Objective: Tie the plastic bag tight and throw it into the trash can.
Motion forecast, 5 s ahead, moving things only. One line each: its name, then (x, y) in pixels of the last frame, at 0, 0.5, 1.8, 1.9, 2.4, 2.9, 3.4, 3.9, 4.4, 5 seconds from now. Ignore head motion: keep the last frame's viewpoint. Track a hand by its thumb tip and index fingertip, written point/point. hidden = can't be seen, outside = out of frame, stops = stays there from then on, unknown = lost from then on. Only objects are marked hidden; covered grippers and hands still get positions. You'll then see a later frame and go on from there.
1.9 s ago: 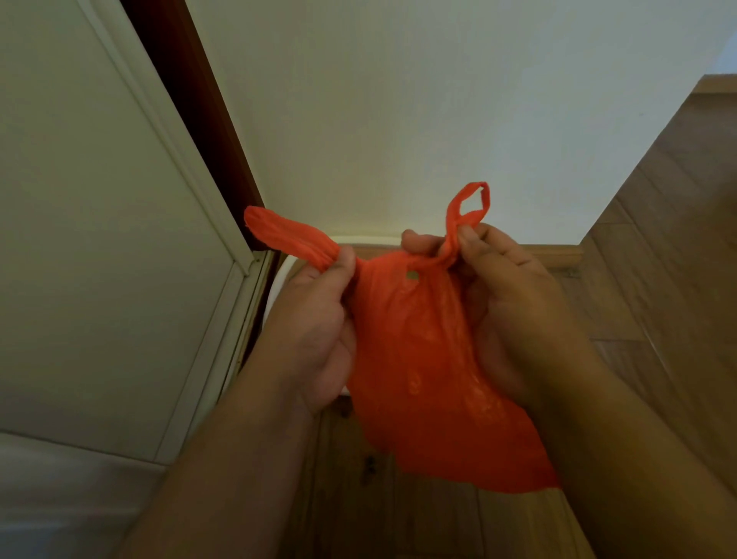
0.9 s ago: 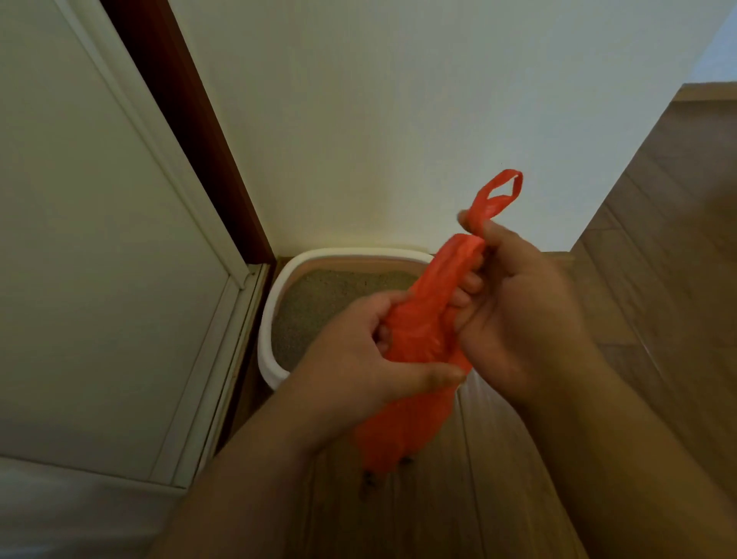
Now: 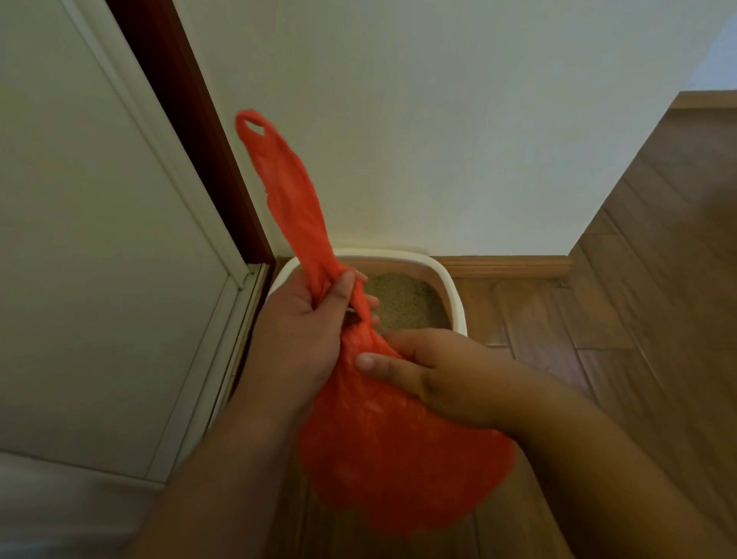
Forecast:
red plastic bag: (391, 426) (406, 374) (419, 406) (415, 407) (418, 358) (421, 393) (419, 369) (435, 376) (424, 375) (422, 364)
left hand: (348, 270)/(364, 276) (358, 290)/(380, 280) (406, 286)/(407, 279) (403, 285)/(402, 279) (408, 286)/(401, 277) (404, 294)/(418, 290) (385, 306)/(400, 284) (385, 324)/(407, 287) (405, 308)/(419, 307) (397, 299)/(385, 308)
right hand: (358, 357)/(367, 375) (405, 282)/(386, 287) (421, 280)/(413, 294) (412, 283)/(401, 291) (423, 266)/(410, 249) (430, 273)/(406, 268) (399, 306)/(401, 286) (411, 305)/(440, 296) (404, 299)/(404, 280) (427, 257)/(432, 302)

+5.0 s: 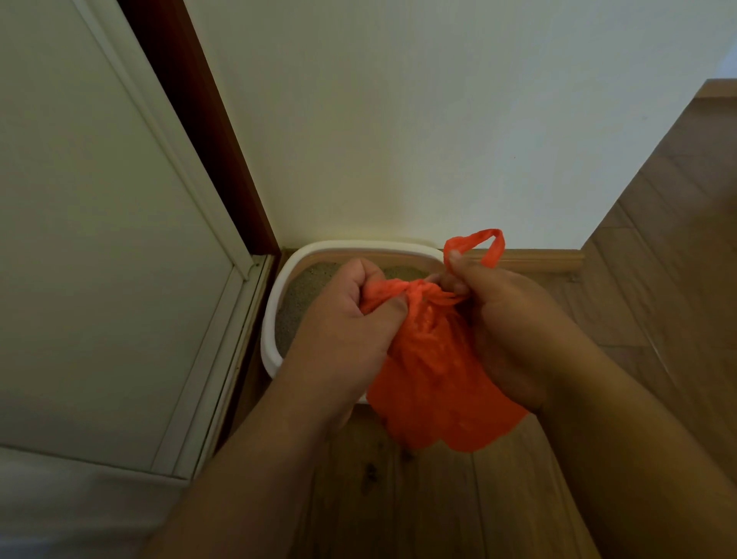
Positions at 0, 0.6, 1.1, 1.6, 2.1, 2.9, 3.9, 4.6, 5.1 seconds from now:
red plastic bag: (435, 363) (438, 335) (406, 334) (407, 348) (380, 394) (395, 352) (422, 325) (423, 123) hidden
left hand: (410, 294)/(397, 304) (378, 282)/(356, 315) (366, 259)/(376, 284) (401, 313)/(396, 243) (383, 312)/(379, 259) (404, 275)/(400, 269) (473, 361)/(425, 224) (420, 151)/(406, 42) unknown
right hand: (442, 250)/(447, 298) (468, 240)/(454, 283) (431, 248)/(436, 218) (407, 299)/(404, 283) (384, 327)/(412, 225) (377, 378)/(393, 276) (412, 284)/(426, 273) (373, 126)/(391, 45) unknown

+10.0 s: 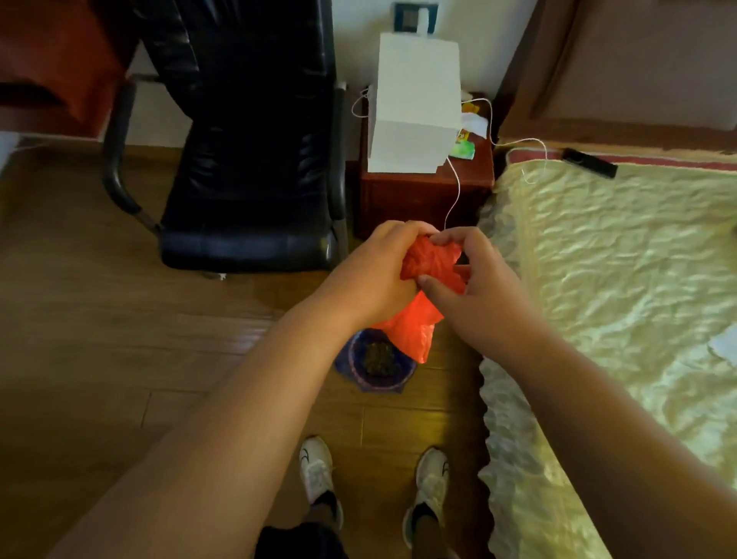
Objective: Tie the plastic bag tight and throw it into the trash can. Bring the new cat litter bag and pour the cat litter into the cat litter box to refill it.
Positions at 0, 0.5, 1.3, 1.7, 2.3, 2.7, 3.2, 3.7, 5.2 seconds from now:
red plastic bag: (423, 302) (402, 315) (383, 341) (382, 351) (386, 350) (398, 347) (398, 347) hidden hidden
left hand: (415, 279)/(436, 229) (395, 326)/(398, 293) (373, 346)/(374, 329) (376, 350)/(377, 343) (385, 360)/(379, 345) (415, 292)/(406, 277) unknown
right hand: (421, 276)/(434, 235) (402, 323)/(405, 299) (392, 342)/(389, 325) (399, 349)/(391, 339) (389, 351)/(392, 338) (425, 293)/(429, 275) unknown

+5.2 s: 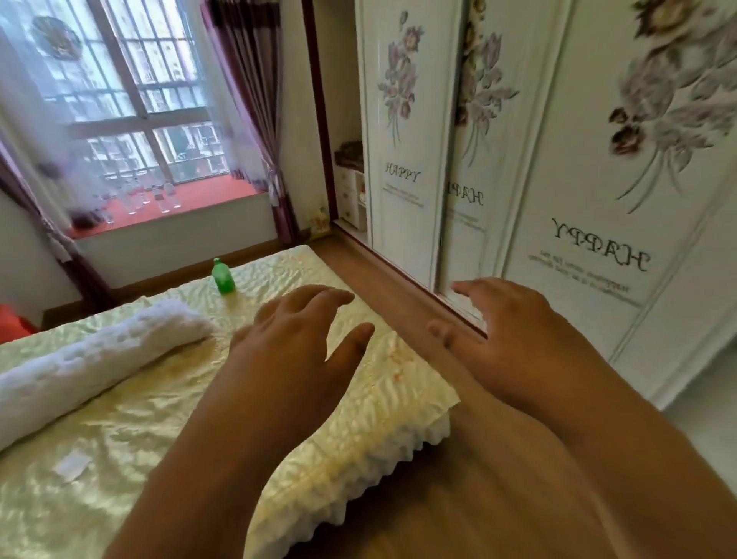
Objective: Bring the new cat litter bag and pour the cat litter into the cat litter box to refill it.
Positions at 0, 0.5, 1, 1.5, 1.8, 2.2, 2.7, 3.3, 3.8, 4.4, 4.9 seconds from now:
left hand: (377, 320)/(360, 285) (548, 285)/(524, 262) (550, 215)/(541, 205) (559, 177)/(553, 170) (568, 145)/(549, 145) (525, 150)/(508, 148) (469, 139)/(457, 139) (433, 125)/(419, 126) (407, 124)/(396, 125) (364, 107)/(357, 107) (339, 105)/(332, 106)
right hand: (429, 317)/(449, 276) (590, 307)/(598, 283) (590, 236)/(608, 226) (593, 189)/(608, 184) (594, 158)/(598, 153) (549, 153)/(547, 147) (494, 136)/(491, 134) (439, 124)/(433, 122) (415, 123)/(410, 121) (370, 110)/(369, 108) (345, 109)/(343, 107)

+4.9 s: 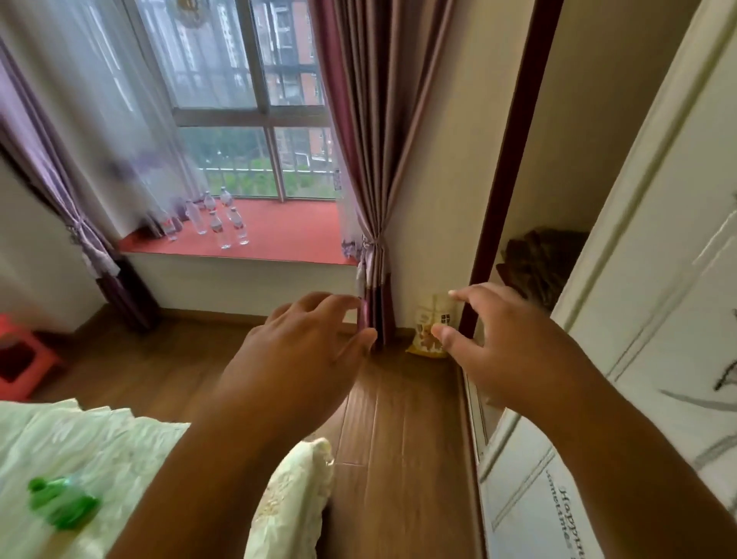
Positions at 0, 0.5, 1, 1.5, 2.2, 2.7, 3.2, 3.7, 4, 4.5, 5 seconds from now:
yellow cat litter bag: (432, 327) (432, 327) (432, 327) (432, 327) (432, 327) (432, 327) (432, 327) (434, 330) (434, 340) (430, 318) (448, 240)
left hand: (377, 327)/(366, 294) (392, 246)/(383, 235) (401, 186)/(401, 188) (417, 177)/(413, 176) (433, 180)/(434, 180) (428, 208)/(427, 209) (424, 259)/(424, 258) (426, 296)/(426, 291) (424, 303)/(423, 296) (424, 274)/(424, 275) (435, 174)/(438, 174)
right hand: (432, 324)/(448, 287) (427, 262)/(436, 246) (424, 205)/(436, 198) (436, 182)/(442, 179) (443, 178)/(451, 177) (445, 208)/(451, 208) (439, 263)/(443, 260) (433, 292)/(440, 288) (434, 300)/(436, 303) (438, 272)/(438, 273) (446, 171)/(448, 170)

